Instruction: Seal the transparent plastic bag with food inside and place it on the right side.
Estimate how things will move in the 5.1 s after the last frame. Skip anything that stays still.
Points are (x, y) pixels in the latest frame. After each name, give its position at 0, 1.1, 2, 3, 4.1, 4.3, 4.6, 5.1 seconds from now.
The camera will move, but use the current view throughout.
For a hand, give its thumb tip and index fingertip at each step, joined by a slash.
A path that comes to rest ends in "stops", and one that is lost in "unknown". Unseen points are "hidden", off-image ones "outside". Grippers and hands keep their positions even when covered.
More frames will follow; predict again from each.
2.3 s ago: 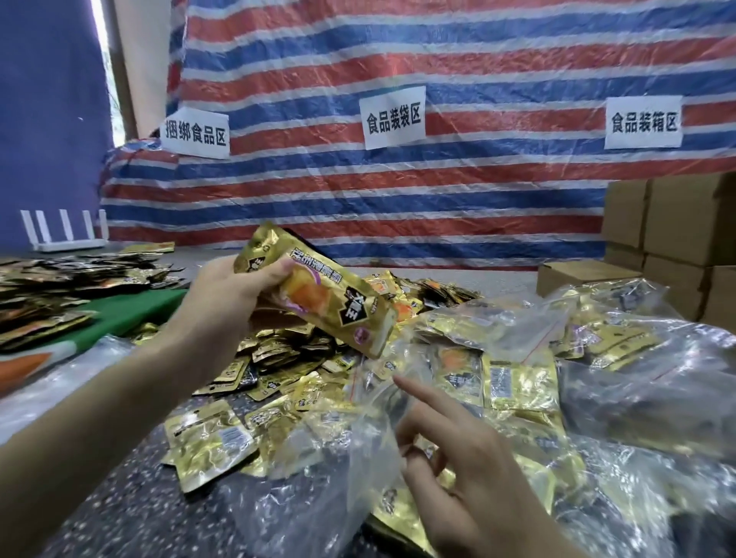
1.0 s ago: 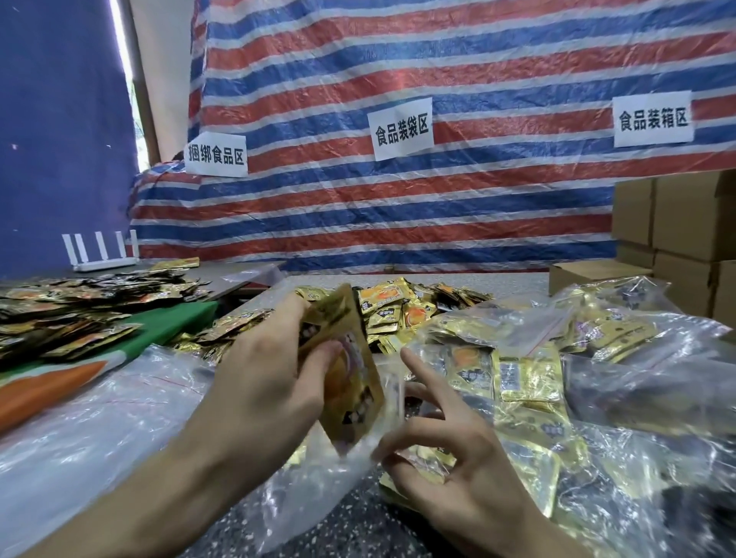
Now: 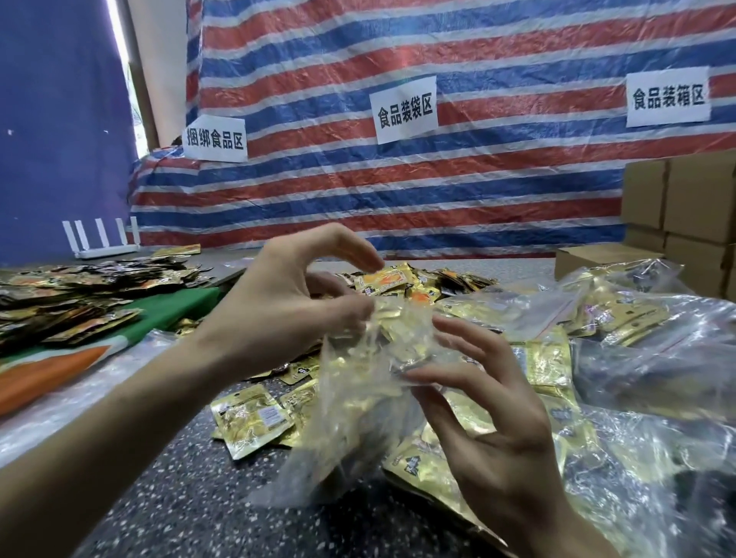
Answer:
transparent zip bag: (351, 408) (368, 395) (347, 449) (359, 434) (321, 477) (325, 491) (312, 461) (316, 413)
bundle of golden snack packets: (345, 437) (368, 430) (323, 486) (338, 488) (286, 526) (277, 536) (278, 508) (265, 494)
bundle of golden snack packets: hidden (329, 305) (348, 289) (385, 441) (347, 495) (345, 503) (333, 485) (331, 445)
left hand: (381, 306)/(383, 266) (329, 305)/(334, 300) (332, 226)/(318, 224) (353, 430)/(326, 422) (291, 401)/(265, 398) (324, 516)/(303, 435) (289, 388)/(312, 389) (244, 354)/(250, 347)
right hand: (414, 387)/(406, 377) (394, 413)/(388, 398) (404, 402)/(396, 396) (419, 384)/(426, 368) (409, 423)/(431, 419) (399, 427)/(419, 424) (418, 423)/(406, 403) (454, 351)/(441, 319)

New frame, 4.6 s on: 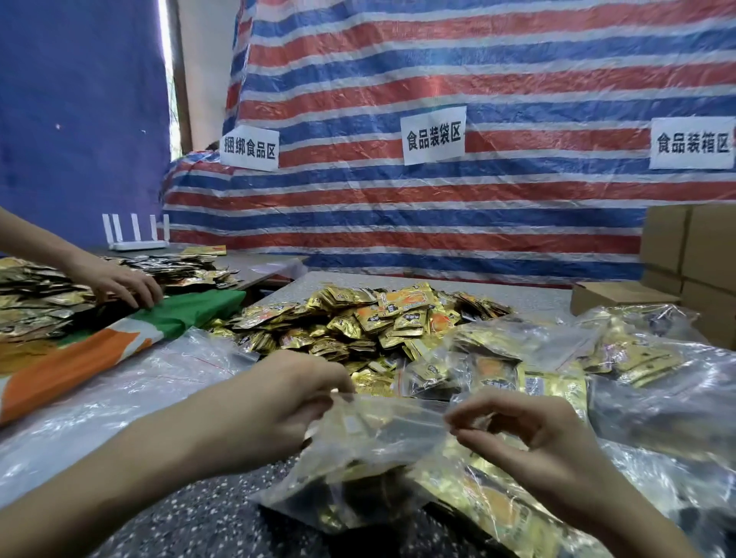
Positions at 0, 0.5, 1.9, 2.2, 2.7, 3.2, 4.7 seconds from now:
transparent zip bag: (362, 460) (371, 419) (352, 395) (360, 404) (379, 406) (392, 397) (632, 280)
bundle of golden snack packets: (333, 497) (331, 482) (321, 435) (326, 446) (339, 461) (347, 456) (619, 294)
bundle of golden snack packets: (379, 483) (383, 448) (369, 426) (376, 434) (397, 429) (402, 425) (631, 293)
left hand: (342, 395)/(361, 398) (318, 364)/(318, 357) (382, 315)/(382, 315) (384, 324)/(386, 329) (380, 334)/(373, 333) (352, 322)/(352, 329) (488, 400)/(492, 385)
right hand: (456, 436)/(446, 419) (494, 378)/(483, 349) (375, 323)/(375, 331) (379, 332)/(378, 338) (420, 347)/(421, 357) (483, 360)/(478, 365) (584, 288)/(608, 280)

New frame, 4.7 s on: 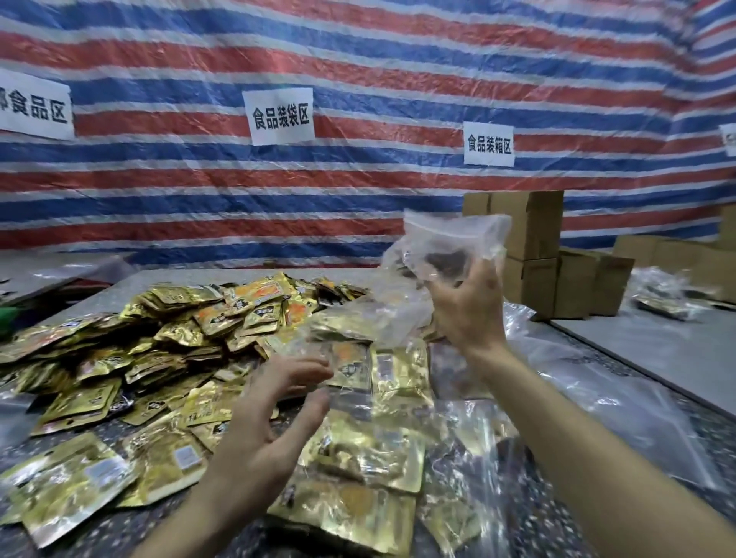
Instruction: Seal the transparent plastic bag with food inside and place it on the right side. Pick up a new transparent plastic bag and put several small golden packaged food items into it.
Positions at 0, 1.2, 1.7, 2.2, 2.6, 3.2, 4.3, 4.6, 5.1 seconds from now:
transparent zip bag: (451, 253) (388, 324) stops
bundle of golden snack packets: (451, 265) (396, 320) stops
transparent zip bag: hidden hidden outside outside (242, 369) (294, 433) (214, 496) (226, 487) (254, 440)
left hand: (331, 395)/(336, 377) (240, 436)/(273, 444) outside outside (278, 376)/(268, 388) (288, 394)/(296, 443) (219, 431)/(203, 424) (213, 361)/(204, 382) (256, 320)/(243, 319)
right hand: (416, 264)/(434, 255) (386, 437)/(362, 425) (356, 435)/(330, 442) (356, 433)/(328, 444) (328, 415)/(321, 401) (315, 421)/(317, 425) (307, 482)/(292, 486) (324, 437)/(308, 446) (289, 434)/(289, 449)

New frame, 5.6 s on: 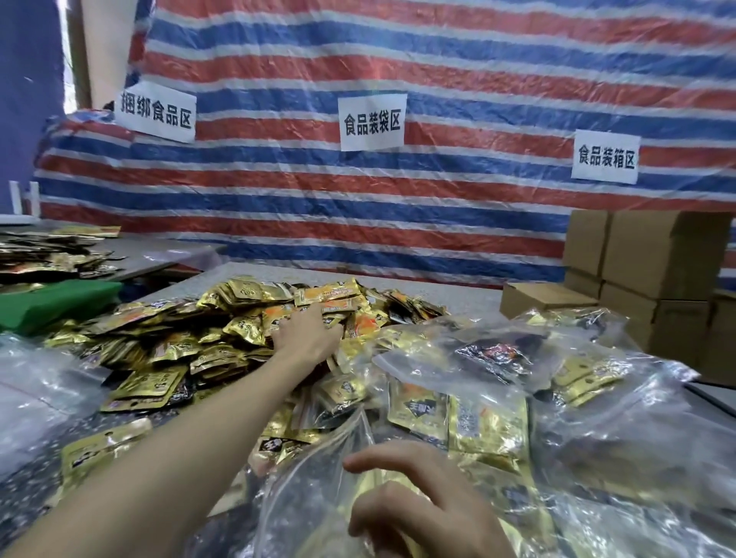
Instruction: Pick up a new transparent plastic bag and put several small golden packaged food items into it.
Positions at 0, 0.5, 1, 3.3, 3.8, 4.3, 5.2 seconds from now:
transparent zip bag: (311, 495) outside outside hidden (300, 524) outside outside
bundle of golden snack packets: (328, 299) (279, 339) (254, 402) hidden outside hidden hidden
bundle of golden snack packets: hidden hidden hidden hidden (337, 331) (265, 300) (314, 500)
left hand: (335, 325)/(319, 316) (252, 335)/(264, 338) (247, 377)/(238, 377) (350, 352)/(338, 349) (326, 341)/(311, 320) (222, 225)/(219, 194) (372, 378)/(344, 351)
right hand: (341, 495)/(330, 515) (383, 520)/(364, 525) (384, 519)/(363, 523) unknown

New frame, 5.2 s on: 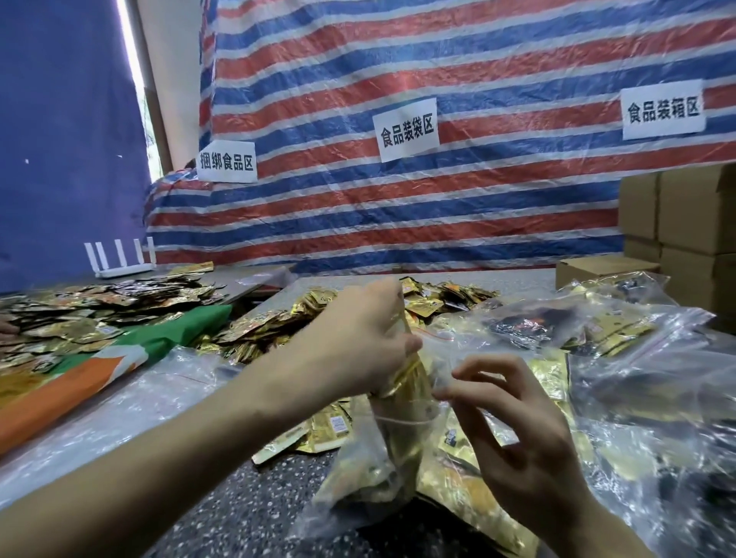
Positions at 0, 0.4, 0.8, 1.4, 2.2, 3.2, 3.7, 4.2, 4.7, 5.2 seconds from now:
transparent zip bag: (374, 454) (370, 438) (392, 445) (370, 397) (371, 366) (379, 378) (380, 385) (376, 369) (382, 374) (385, 378)
bundle of golden snack packets: (357, 483) (352, 472) (369, 483) (350, 445) (359, 413) (368, 412) (372, 416) (369, 408) (371, 411) (374, 412)
bundle of golden snack packets: (403, 403) (387, 432) (403, 457) (370, 426) (372, 390) (388, 394) (388, 398) (395, 384) stops
left hand: (427, 334)/(408, 320) (413, 344)/(413, 336) (439, 377)/(420, 379) (373, 352)/(366, 353) (314, 315)/(325, 303) (378, 306)/(378, 286) (385, 311)/(376, 326) (368, 292)/(371, 303) (381, 294)/(381, 312) (390, 308)/(388, 319)
right hand: (457, 396)/(435, 386) (461, 391)/(440, 383) (452, 393)/(443, 383) (434, 389)/(448, 390) (444, 331)/(438, 324) (362, 319)/(366, 317) (371, 318)/(369, 322) (391, 316)/(395, 321) (398, 322)/(401, 319) (379, 321)/(383, 322)

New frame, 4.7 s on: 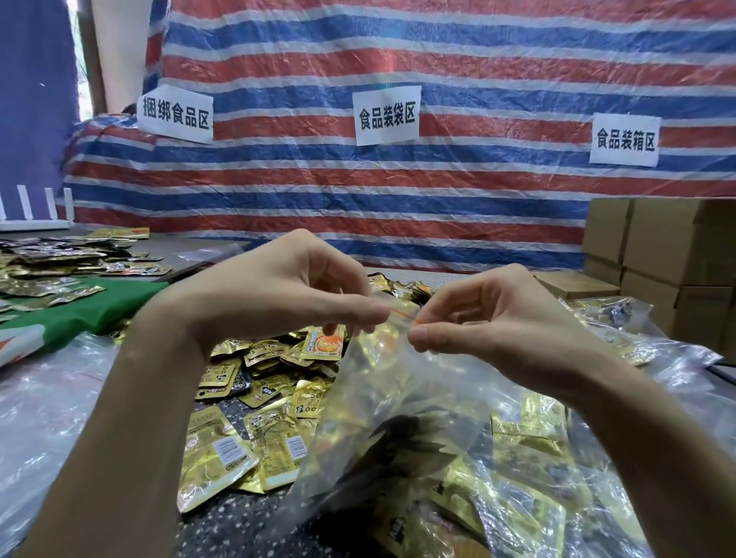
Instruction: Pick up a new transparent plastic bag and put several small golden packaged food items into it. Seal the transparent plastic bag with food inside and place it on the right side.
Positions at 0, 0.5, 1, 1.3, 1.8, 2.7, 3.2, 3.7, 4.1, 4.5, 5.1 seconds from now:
transparent zip bag: (385, 420) (390, 427) (384, 415) (381, 409) (379, 400) (411, 392) (392, 407) (563, 255) (596, 323) (567, 341) hidden
bundle of golden snack packets: (368, 477) (373, 479) (374, 473) (375, 467) (367, 464) (398, 454) (385, 457) (500, 292) (566, 332) (553, 340) hidden
bundle of golden snack packets: (405, 443) (402, 444) (410, 433) (402, 429) (387, 420) (419, 417) (398, 413) (509, 263) (581, 319) (567, 335) hidden
left hand: (398, 310)/(386, 329) (402, 328)/(397, 341) (380, 312)/(375, 320) (364, 295)/(367, 308) (350, 291)/(348, 302) (359, 286)/(367, 292) (410, 232)/(411, 259) (515, 279)/(507, 270) (524, 310)/(520, 306) (496, 308)/(489, 303) (157, 442)/(156, 418)
right hand: (411, 348)/(411, 340) (383, 343)/(389, 345) (413, 346)/(419, 348) (428, 349)/(434, 349) (463, 353)/(462, 355) (487, 344)/(503, 358) (395, 372)/(429, 353) (526, 260)/(517, 256) (613, 338)/(678, 314) (531, 253)/(541, 249) (427, 370)/(415, 368)

